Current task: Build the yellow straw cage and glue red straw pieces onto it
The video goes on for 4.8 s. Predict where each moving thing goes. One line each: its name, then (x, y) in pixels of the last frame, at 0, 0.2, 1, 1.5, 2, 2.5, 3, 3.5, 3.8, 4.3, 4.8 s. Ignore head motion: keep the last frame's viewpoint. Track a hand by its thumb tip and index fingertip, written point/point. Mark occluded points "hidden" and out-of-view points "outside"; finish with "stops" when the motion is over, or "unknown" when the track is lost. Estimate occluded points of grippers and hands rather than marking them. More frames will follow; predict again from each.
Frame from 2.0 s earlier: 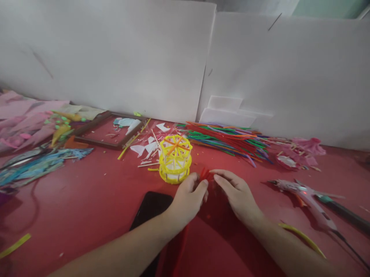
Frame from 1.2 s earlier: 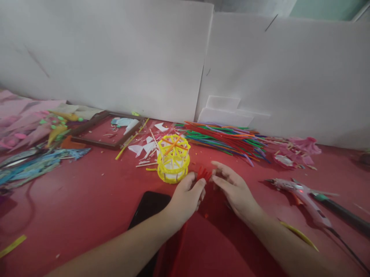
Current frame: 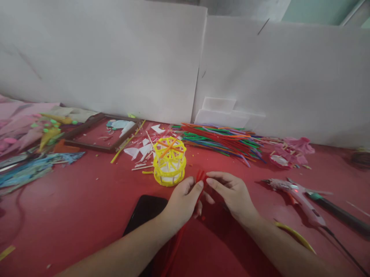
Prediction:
bunch of red straws: (183, 229) (183, 228) (188, 227) (188, 228) (188, 228) (202, 232) (200, 231) (194, 233) (188, 237) (195, 225) (245, 245)
left hand: (205, 181)/(202, 189) (204, 180)/(201, 189) (206, 184)/(205, 194) (205, 185)/(209, 195) (209, 187)/(210, 199) (206, 191)/(217, 193) (212, 191)/(215, 194) (218, 191)/(213, 197) (211, 187)/(212, 201) (196, 174)/(200, 180) (207, 199)/(184, 145)
right hand: (207, 180)/(206, 177) (206, 181)/(205, 178) (211, 175)/(213, 173) (211, 176)/(209, 171) (210, 179)/(209, 174) (207, 183)/(209, 181) (212, 182)/(209, 175) (212, 182)/(210, 187) (209, 177)/(213, 184) (216, 173)/(194, 177) (220, 183)/(216, 198)

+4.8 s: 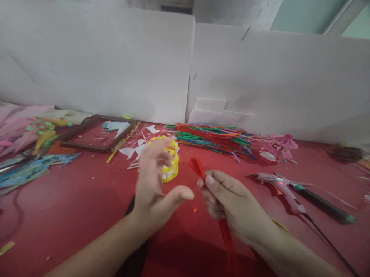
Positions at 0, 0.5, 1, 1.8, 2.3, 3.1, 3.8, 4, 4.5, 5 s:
yellow straw cage: (165, 159) (164, 158) (171, 164) (172, 164) (172, 162) (172, 162) (172, 162) (174, 161) (172, 159) (172, 158)
bunch of red straws: (224, 225) (216, 223) (216, 225) (214, 223) (206, 227) (203, 223) (210, 218) (216, 216) (219, 214) (219, 214)
left hand: (189, 186)/(172, 142) (173, 173)/(151, 146) (177, 184)/(157, 150) (178, 180)/(157, 149) (179, 180)/(158, 149) (178, 176)/(157, 151) (177, 178)/(159, 152) (179, 178)/(157, 153) (180, 181)/(155, 154) (180, 182)/(155, 154)
right hand: (205, 174)/(203, 189) (194, 175)/(193, 183) (190, 181)/(190, 188) (188, 184)/(187, 193) (186, 187)/(185, 195) (185, 186)/(184, 196) (189, 186)/(187, 196) (193, 183)/(192, 194) (196, 183)/(198, 194) (195, 182)/(197, 192)

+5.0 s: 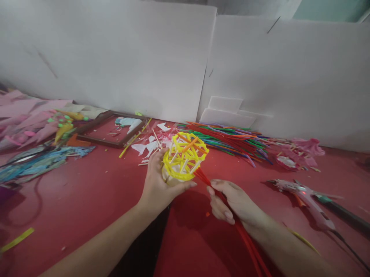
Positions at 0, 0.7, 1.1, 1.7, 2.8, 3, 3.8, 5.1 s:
yellow straw cage: (185, 157) (186, 157) (187, 159) (187, 158) (185, 159) (181, 157) (176, 154) (176, 154)
bunch of red straws: (236, 221) (234, 221) (233, 221) (232, 220) (227, 224) (226, 221) (226, 212) (207, 216)
left hand: (192, 183)/(167, 152) (192, 183)/(169, 151) (191, 185)/(169, 152) (192, 184)/(170, 152) (193, 183)/(169, 148) (188, 178)/(170, 150) (182, 169)/(156, 152) (205, 176)/(198, 181)
right hand: (209, 184)/(211, 195) (204, 182)/(204, 195) (203, 183)/(204, 191) (205, 182)/(206, 191) (204, 183)/(203, 190) (205, 181)/(204, 188) (208, 175)/(207, 184) (201, 199)/(202, 213)

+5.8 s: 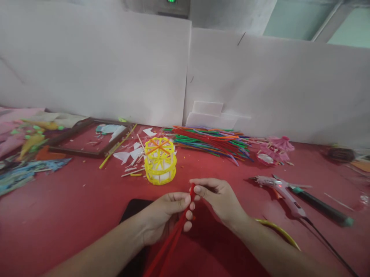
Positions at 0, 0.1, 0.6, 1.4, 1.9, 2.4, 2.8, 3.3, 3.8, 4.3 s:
bunch of red straws: (176, 231) (176, 231) (172, 237) (171, 237) (173, 237) (171, 239) (164, 241) (164, 245) (163, 251) (161, 257)
left hand: (195, 199)/(194, 202) (194, 198)/(194, 202) (196, 198)/(193, 206) (198, 198)/(196, 210) (194, 198)/(198, 209) (195, 198)/(196, 209) (198, 202)/(194, 213) (197, 206)/(202, 219) (200, 209)/(198, 216) (196, 206)/(195, 216)
right hand: (193, 188)/(189, 182) (192, 189)/(189, 184) (193, 190)/(188, 186) (192, 194)/(189, 196) (193, 194)/(193, 194) (192, 194)/(192, 194) (191, 203)/(196, 200) (200, 200)/(194, 204) (203, 197)/(200, 204) (198, 195)/(196, 198)

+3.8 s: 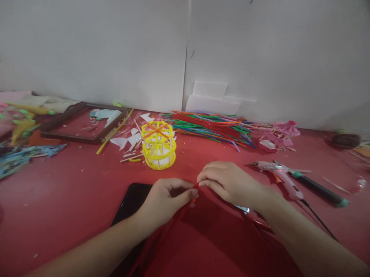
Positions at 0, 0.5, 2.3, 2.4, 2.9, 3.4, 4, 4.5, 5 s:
yellow straw cage: (158, 145) (158, 145) (208, 120) (210, 120) (202, 155) (203, 160) stops
bunch of red straws: (162, 229) (161, 234) hidden (137, 212) (155, 222) stops
right hand: (202, 181)/(199, 187) (198, 178)/(196, 182) (217, 121)/(216, 126) (221, 122)/(220, 129) (212, 157)/(212, 162) (217, 165)/(215, 165) stops

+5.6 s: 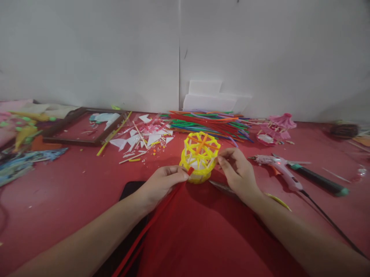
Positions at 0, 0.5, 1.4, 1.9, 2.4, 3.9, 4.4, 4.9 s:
right hand: (220, 158)/(220, 158) (205, 187)/(192, 172) (206, 185)/(191, 167) (207, 185)/(191, 168) (206, 184)/(191, 168) (217, 177)/(204, 164) unknown

